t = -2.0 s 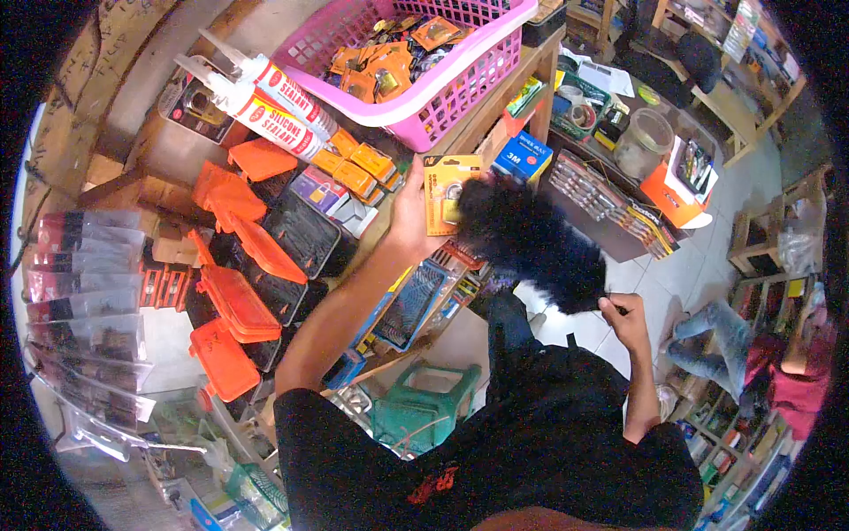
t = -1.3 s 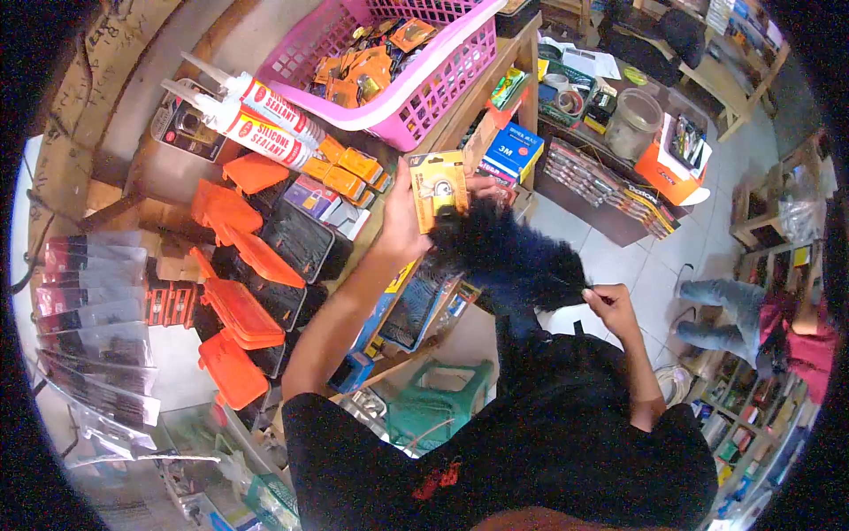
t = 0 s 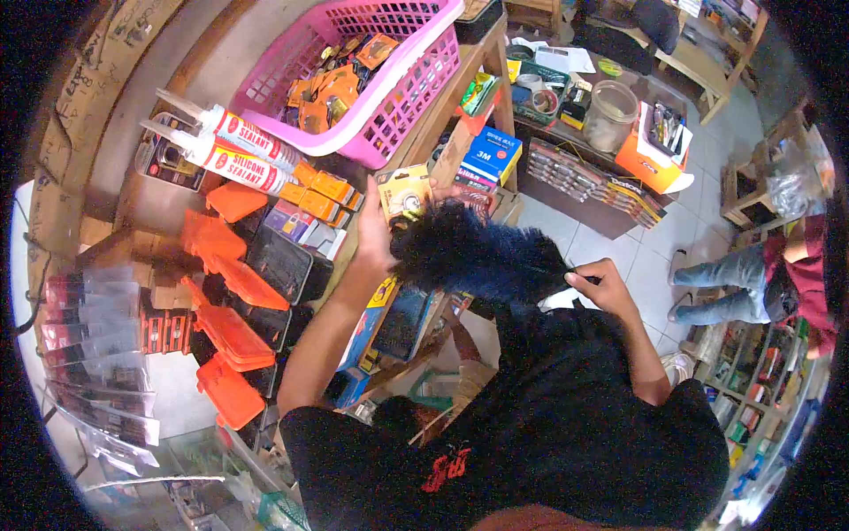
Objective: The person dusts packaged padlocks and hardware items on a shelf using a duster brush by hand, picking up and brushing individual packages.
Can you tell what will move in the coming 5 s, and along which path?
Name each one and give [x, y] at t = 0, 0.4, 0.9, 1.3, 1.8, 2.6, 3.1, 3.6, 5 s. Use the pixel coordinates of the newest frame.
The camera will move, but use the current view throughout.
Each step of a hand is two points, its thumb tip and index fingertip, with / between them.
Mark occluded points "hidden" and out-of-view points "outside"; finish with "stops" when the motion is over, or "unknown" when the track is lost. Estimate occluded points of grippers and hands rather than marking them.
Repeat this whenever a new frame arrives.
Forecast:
black and blue feather duster: [480, 258] [510, 245] [547, 185] [559, 144] [583, 93] [532, 86] [494, 80] [473, 93] [481, 161]
orange carded padlock package: [406, 196] [412, 208] [460, 203] [540, 192] [564, 119] hidden hidden [440, 109] hidden
left hand: [375, 171]/[438, 176] [371, 177]/[432, 181] [430, 179]/[467, 170] [531, 173]/[536, 172] [564, 109]/[555, 108] [496, 16]/[537, 1] [435, 82]/[447, 45] [384, 122]/[397, 62] [366, 217]/[371, 154]
right hand: [568, 280]/[572, 285] [601, 256]/[612, 265] [617, 183]/[621, 187] [621, 152]/[634, 160] [641, 143]/[652, 166] [607, 119]/[623, 138] [579, 137]/[602, 148] [572, 144]/[597, 157] [591, 173]/[617, 183]

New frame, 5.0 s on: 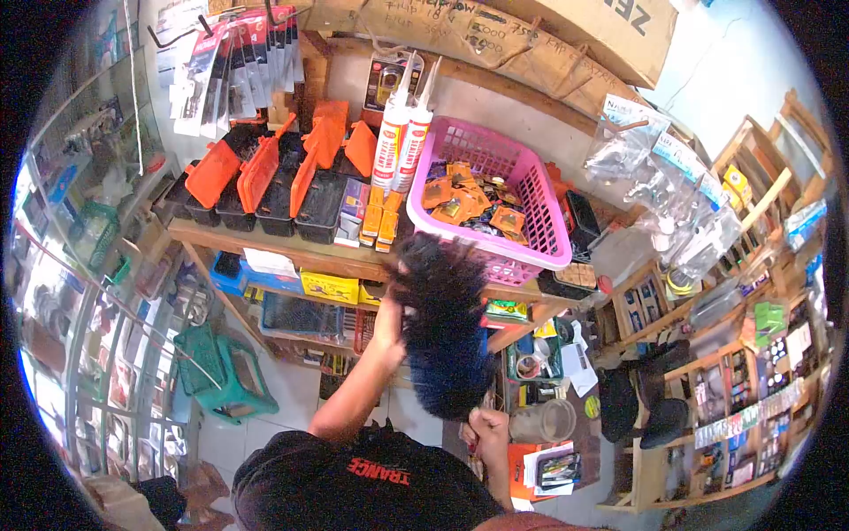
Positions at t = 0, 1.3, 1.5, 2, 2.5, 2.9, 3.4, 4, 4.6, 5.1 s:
black and blue feather duster: [444, 329] [344, 350] [329, 361] [563, 255] [499, 218] [488, 214] stops
orange carded padlock package: hidden hidden hidden [316, 339] [260, 355] [198, 292] [241, 52] [240, 33] [249, 59] [285, 48]
left hand: [377, 263]/[420, 252] [380, 345]/[359, 303] [314, 318]/[352, 307] [306, 322]/[326, 316] [253, 354]/[268, 326] [175, 276]/[180, 261] [174, 90]/[178, 24] [199, 89]/[202, 30] [188, 81]/[202, 31] [191, 79]/[205, 33]
right hand: [472, 410]/[476, 433] [393, 426]/[399, 448] [374, 436]/[383, 457] [535, 376]/[548, 333] [511, 245]/[528, 210] [235, 333]/[239, 252] [221, 60]/[248, 33] [227, 40]/[249, 15] [242, 57]/[259, 39] [287, 44]/[307, 32]

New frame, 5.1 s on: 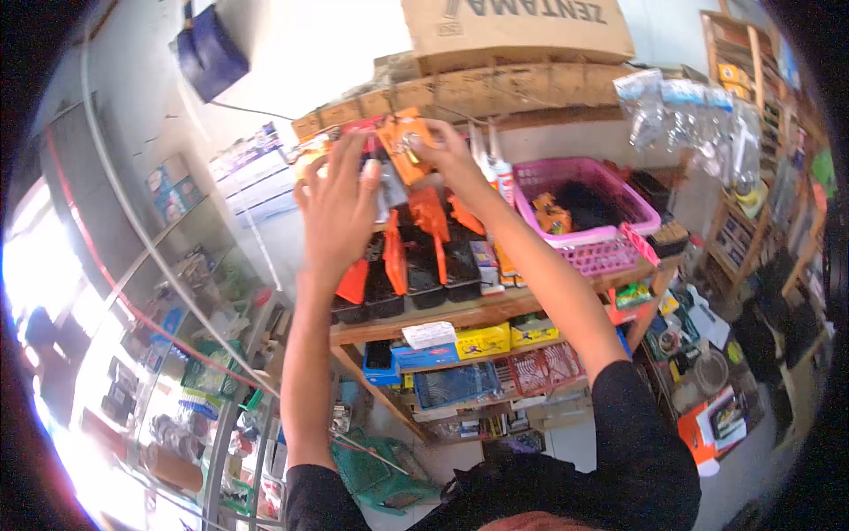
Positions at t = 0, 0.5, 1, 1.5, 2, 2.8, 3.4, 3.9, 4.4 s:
black and blue feather duster: [590, 208] [590, 208] [590, 208] [606, 204] [598, 149] [590, 171] [593, 168] [593, 174] [596, 153]
orange carded padlock package: hidden hidden hidden hidden hidden [563, 218] [573, 208] [583, 182] [571, 193]
left hand: [375, 168]/[357, 138] [400, 168]/[374, 132] [487, 257]/[472, 208] [575, 197]/[566, 187] [570, 205]/[560, 205] [551, 232]/[558, 204] [576, 208]/[567, 193] [574, 170]/[576, 168] [561, 177]/[570, 175]
right hand: [416, 138]/[415, 129] [407, 132]/[410, 141] [512, 218]/[507, 184] [626, 215]/[638, 232] [632, 180]/[624, 182] [619, 205]/[622, 208] [618, 203]/[618, 208] [619, 200]/[621, 208] [626, 198]/[626, 201]

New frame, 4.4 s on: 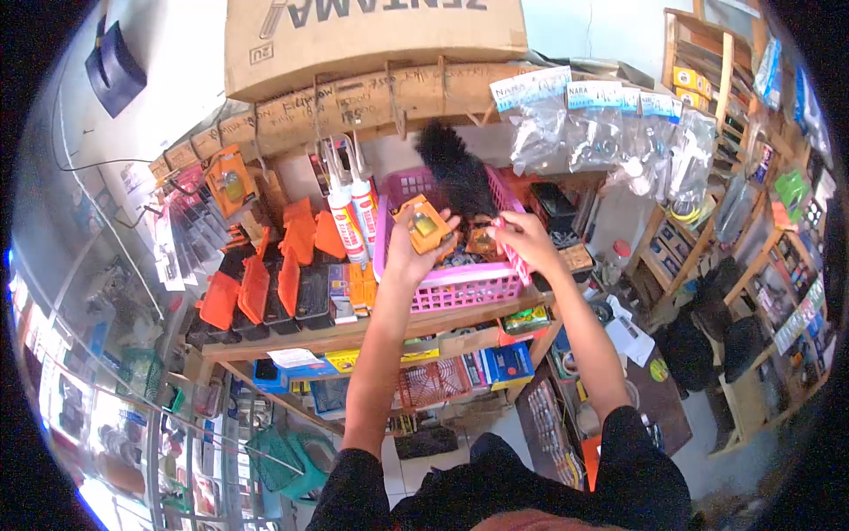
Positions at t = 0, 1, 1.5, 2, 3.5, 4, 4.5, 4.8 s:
black and blue feather duster: [460, 175] [469, 283] [460, 290] [445, 291] [446, 288] [446, 303] [457, 322] [466, 325]
left hand: [410, 206]/[426, 202] [407, 192]/[472, 199] [408, 197]/[466, 199] [436, 211]/[475, 218] [402, 206]/[452, 210] [414, 201]/[461, 219] [402, 198]/[458, 213] [402, 200]/[454, 211]
right hand: [491, 234]/[494, 236] [459, 389]/[467, 386] [462, 401]/[468, 389] [472, 398]/[473, 399] [462, 394]/[473, 368] [458, 401]/[462, 382] [478, 413]/[479, 412] [481, 417]/[483, 417]

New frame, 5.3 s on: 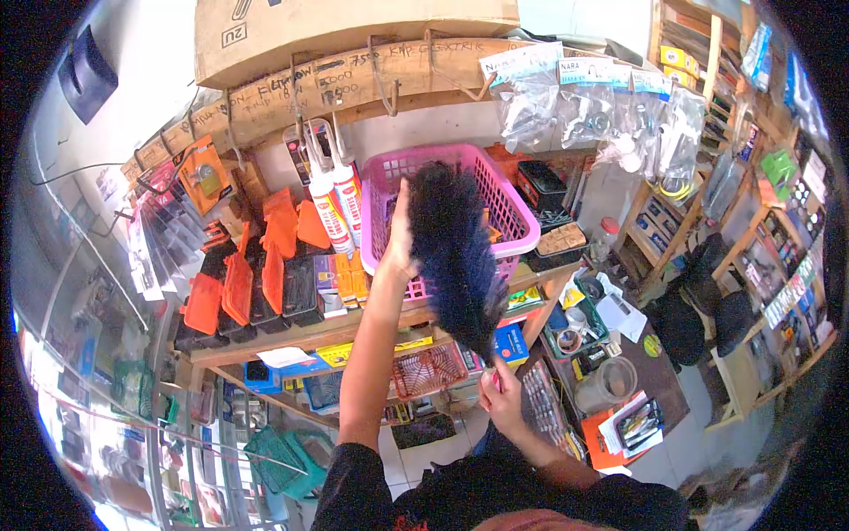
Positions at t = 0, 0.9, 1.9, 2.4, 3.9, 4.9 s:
black and blue feather duster: [456, 259] [456, 241] [449, 257] [430, 278] [500, 262] [486, 267]
orange carded padlock package: [417, 209] [407, 210] [405, 213] hidden hidden [471, 181]
left hand: [409, 181]/[460, 174] [387, 185]/[428, 183] [397, 178]/[435, 169] [404, 183]/[436, 179] [454, 171]/[502, 173] [460, 176]/[503, 185]
right hand: [481, 378]/[484, 356] [478, 360]/[482, 338] [489, 377]/[493, 353] [492, 384]/[494, 363] [539, 377]/[544, 353] [529, 388]/[531, 367]

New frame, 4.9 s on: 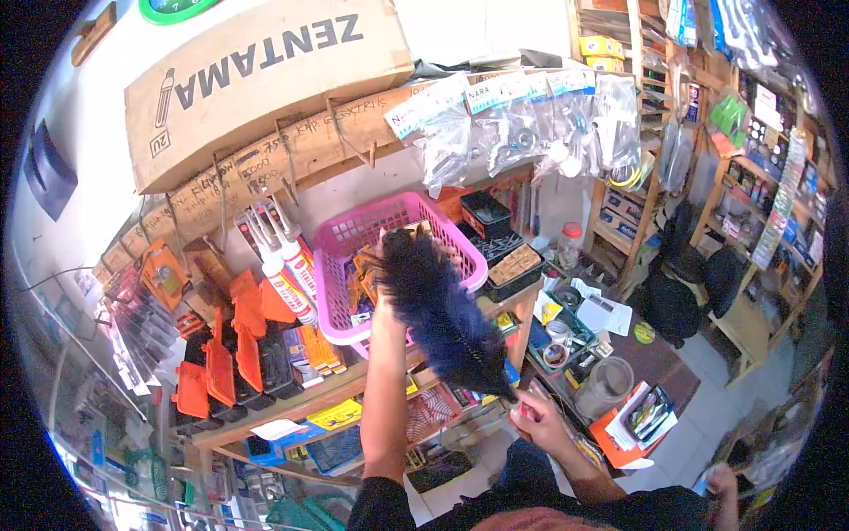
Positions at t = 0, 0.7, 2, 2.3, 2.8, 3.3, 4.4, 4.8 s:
black and blue feather duster: [442, 312] [463, 301] [429, 307] [423, 308] [399, 356] [277, 507] [273, 457] [269, 448]
orange carded padlock package: [405, 235] [403, 261] hidden hidden [320, 382] hidden hidden [230, 454]
left hand: [394, 232]/[435, 231] [386, 228]/[427, 221] [367, 241]/[421, 228] [368, 237]/[421, 221] [279, 382]/[307, 346] [246, 494]/[261, 474] [199, 450]/[215, 428] [217, 454]/[230, 438]
right hand: [511, 417]/[510, 396] [516, 405]/[514, 387] [498, 400]/[493, 375] [491, 400]/[483, 391] [474, 456]/[466, 437] [376, 509]/[353, 498] [361, 505]/[351, 491] [341, 509]/[339, 507]

